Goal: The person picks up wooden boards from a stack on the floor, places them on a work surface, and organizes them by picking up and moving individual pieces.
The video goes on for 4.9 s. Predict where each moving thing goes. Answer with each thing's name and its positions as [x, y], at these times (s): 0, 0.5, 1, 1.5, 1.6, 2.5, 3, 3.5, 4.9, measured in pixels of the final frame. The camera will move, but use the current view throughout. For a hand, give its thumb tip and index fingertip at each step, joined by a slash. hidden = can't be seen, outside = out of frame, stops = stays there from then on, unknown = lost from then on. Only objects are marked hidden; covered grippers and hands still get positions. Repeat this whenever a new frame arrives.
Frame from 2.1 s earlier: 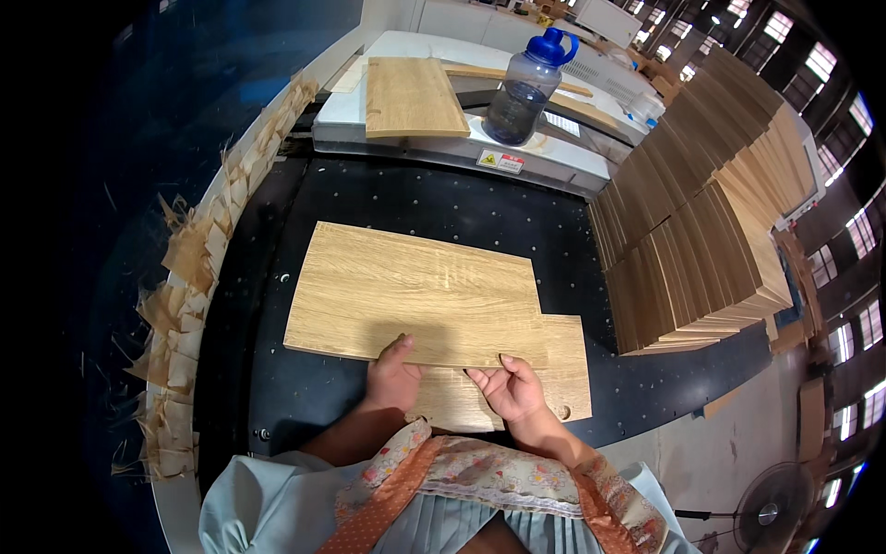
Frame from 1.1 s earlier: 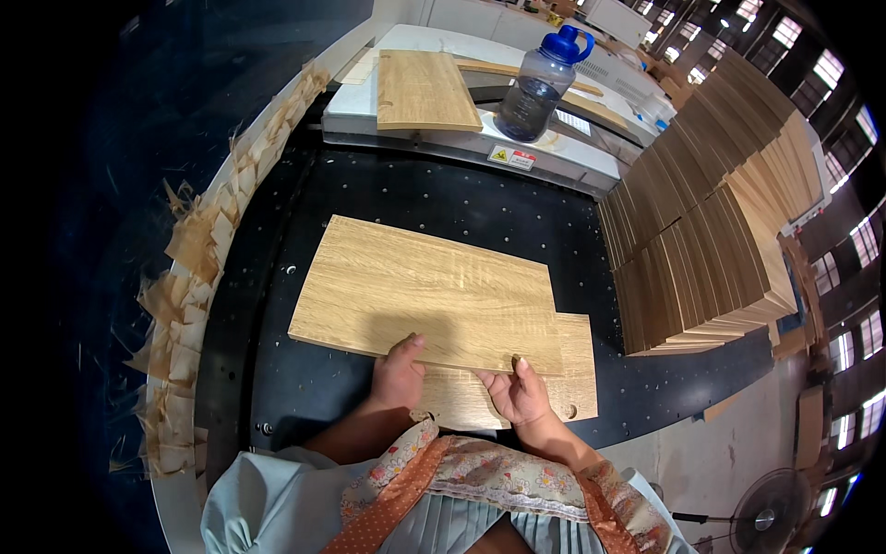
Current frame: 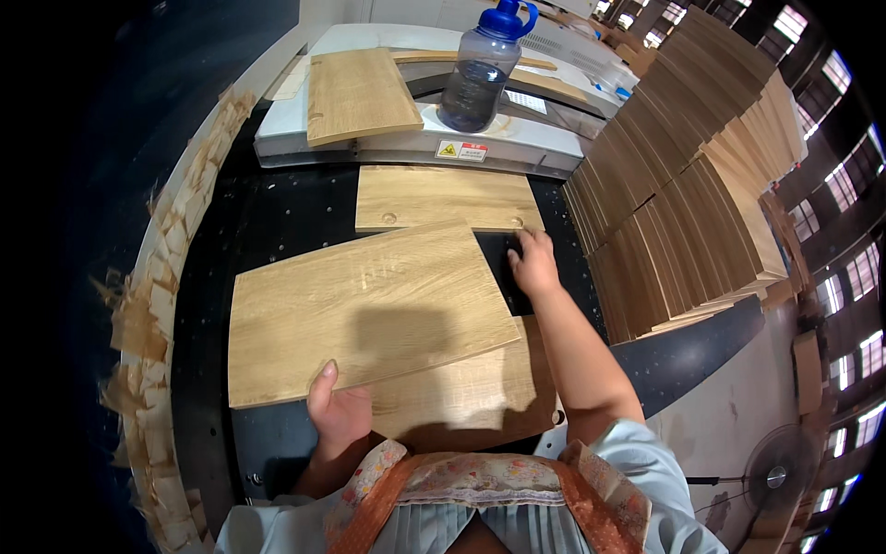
light oak wooden board: [367, 310] [364, 302] [356, 261] [357, 228] [357, 229] [349, 227] [315, 203] [306, 200] [273, 216]
light oak wooden board: [447, 198] [456, 218] [470, 377] [478, 382] stops
left hand: [325, 369]/[340, 334] [310, 364]/[321, 326] [318, 285]/[321, 265] [326, 254]/[347, 261] [354, 254]/[357, 246] [388, 282]/[378, 241] [338, 237]/[326, 208] [361, 236]/[341, 205] [456, 367]/[456, 318]
right hand: [509, 255]/[513, 234] [509, 281]/[516, 273] [584, 417]/[588, 415] [617, 404]/[621, 403] [617, 404]/[621, 404] [621, 405]/[626, 401] [621, 406]/[625, 403] [620, 406]/[624, 403] [743, 247]/[758, 239]

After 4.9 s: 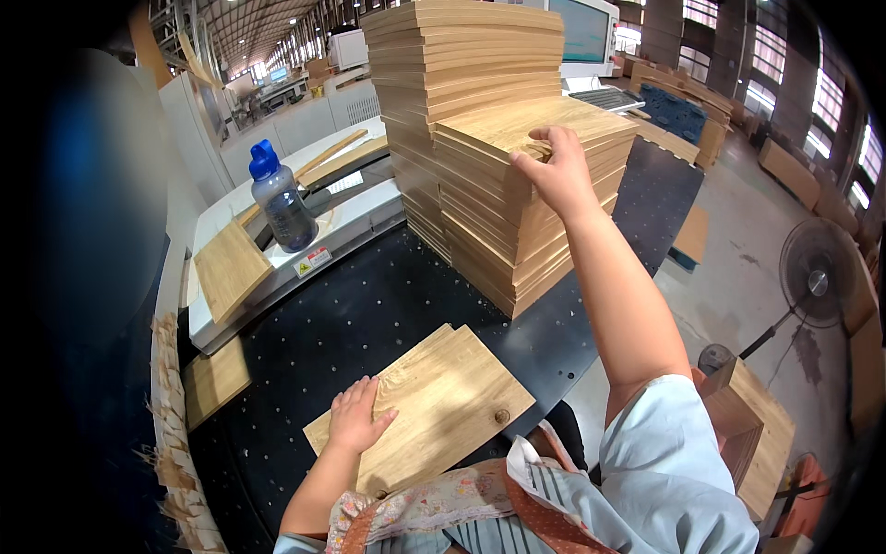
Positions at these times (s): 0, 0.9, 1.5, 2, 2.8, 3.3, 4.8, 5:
light oak wooden board: [537, 125] [552, 128] [558, 146] [557, 157] [380, 287] [369, 290] [297, 360] [298, 364]
left hand: [393, 414]/[372, 380] [394, 413]/[373, 382] [391, 412]/[371, 383] [388, 409]/[370, 378] [350, 418]/[344, 387] [343, 413]/[333, 381] [356, 410]/[351, 370] [339, 410]/[340, 379]
right hand: [519, 158]/[534, 136] [586, 161]/[597, 136] [616, 172]/[603, 168] [590, 242]/[589, 206] [450, 346]/[433, 314] [434, 349]/[422, 320] [411, 397]/[367, 390] [396, 409]/[359, 396]

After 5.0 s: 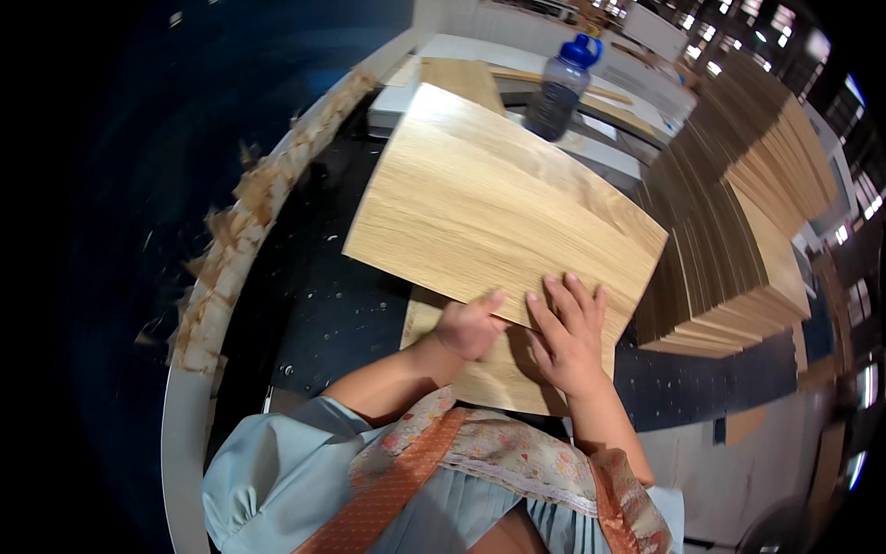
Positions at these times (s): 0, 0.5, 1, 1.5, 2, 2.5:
light oak wooden board: [501, 222] [496, 234] [483, 234] [460, 239] stops
left hand: [499, 289]/[519, 266] [425, 268]/[462, 246] [412, 266]/[440, 242] [414, 269]/[436, 253] stops
right hand: [541, 332]/[534, 297] [574, 327]/[578, 287] [582, 302]/[570, 279] [612, 300]/[615, 285] [624, 294]/[617, 298] [626, 354]/[602, 345]

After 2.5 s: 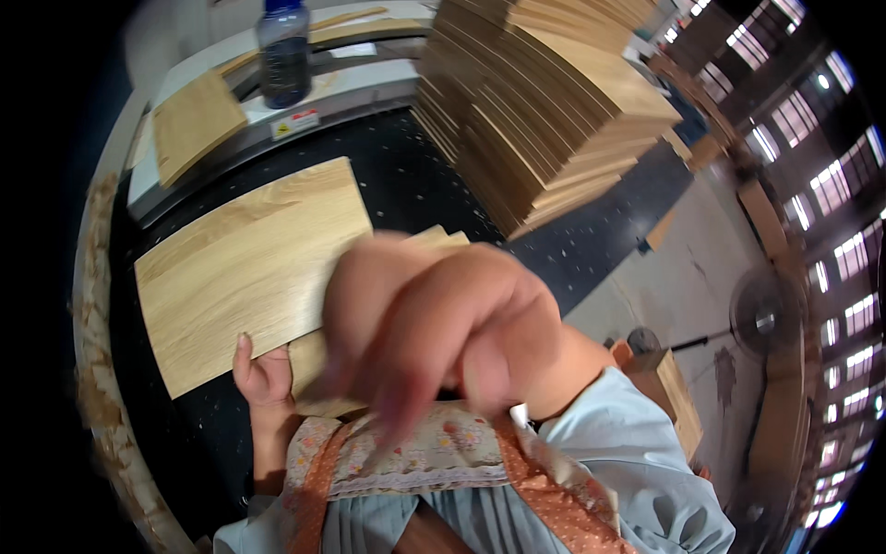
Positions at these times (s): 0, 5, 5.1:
right hand: [447, 378]/[405, 388] outside outside

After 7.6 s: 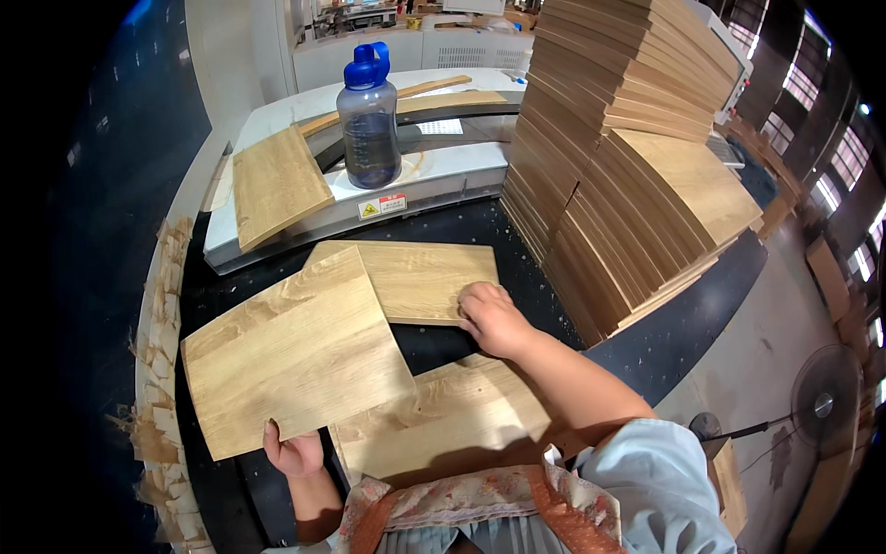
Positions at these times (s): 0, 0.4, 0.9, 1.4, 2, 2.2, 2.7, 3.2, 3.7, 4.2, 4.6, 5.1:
light oak wooden board: [413, 280] [462, 406] [476, 406] [476, 406] [476, 406] [476, 406] [476, 406] [476, 406] [464, 420] [482, 437] [549, 441] [518, 425]
light oak wooden board: hidden [340, 446] [340, 446] [340, 446] [340, 446] [340, 446] [340, 446] hidden hidden hidden hidden [522, 375]
light oak wooden board: [446, 420] [446, 420] [446, 420] [446, 420] [446, 420] [446, 420] [446, 420] [446, 420] [427, 506] [431, 510] [489, 502] [536, 407]
light oak wooden board: [296, 353] [287, 342] [292, 311] [290, 316] [259, 297] [258, 298] [265, 293] [265, 294] [265, 294] hidden hidden hidden
left hand: [267, 427]/[267, 394] [251, 385]/[254, 359] [269, 330]/[301, 331] [344, 341]/[324, 310] [326, 315]/[301, 286] [327, 310]/[299, 284] [323, 315]/[296, 287] [316, 348]/[292, 319] [357, 454]/[332, 422] [378, 458]/[363, 423] [450, 446]/[441, 402] [391, 441]/[376, 387]
right hand: [466, 326]/[465, 312] [572, 430]/[573, 425] [634, 405]/[637, 399] [630, 395]/[636, 384] [632, 399]/[637, 390] [633, 399]/[636, 390] [626, 403]/[631, 396] [617, 397]/[623, 390] [564, 413]/[565, 381] [583, 446]/[593, 420] [626, 448]/[618, 440] [611, 441]/[628, 381]

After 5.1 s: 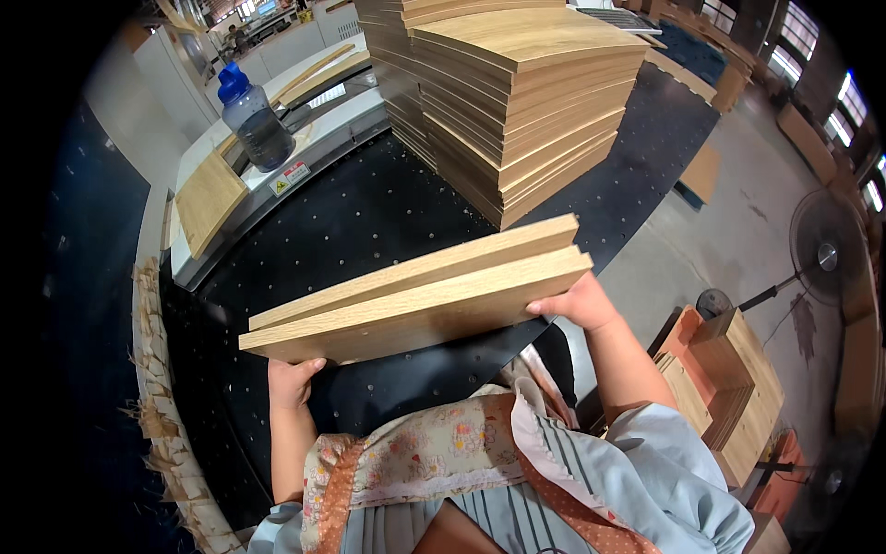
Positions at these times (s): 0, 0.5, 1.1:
light oak wooden board: [422, 316] [409, 333] [429, 322]
light oak wooden board: [415, 269] [402, 297] [429, 279]
light oak wooden board: [418, 289] [404, 309] [428, 297]
left hand: [323, 363]/[305, 321] [330, 366]/[315, 333] [345, 347]/[318, 293]
right hand: [530, 312]/[536, 247] [500, 313]/[466, 232] [527, 325]/[527, 271]

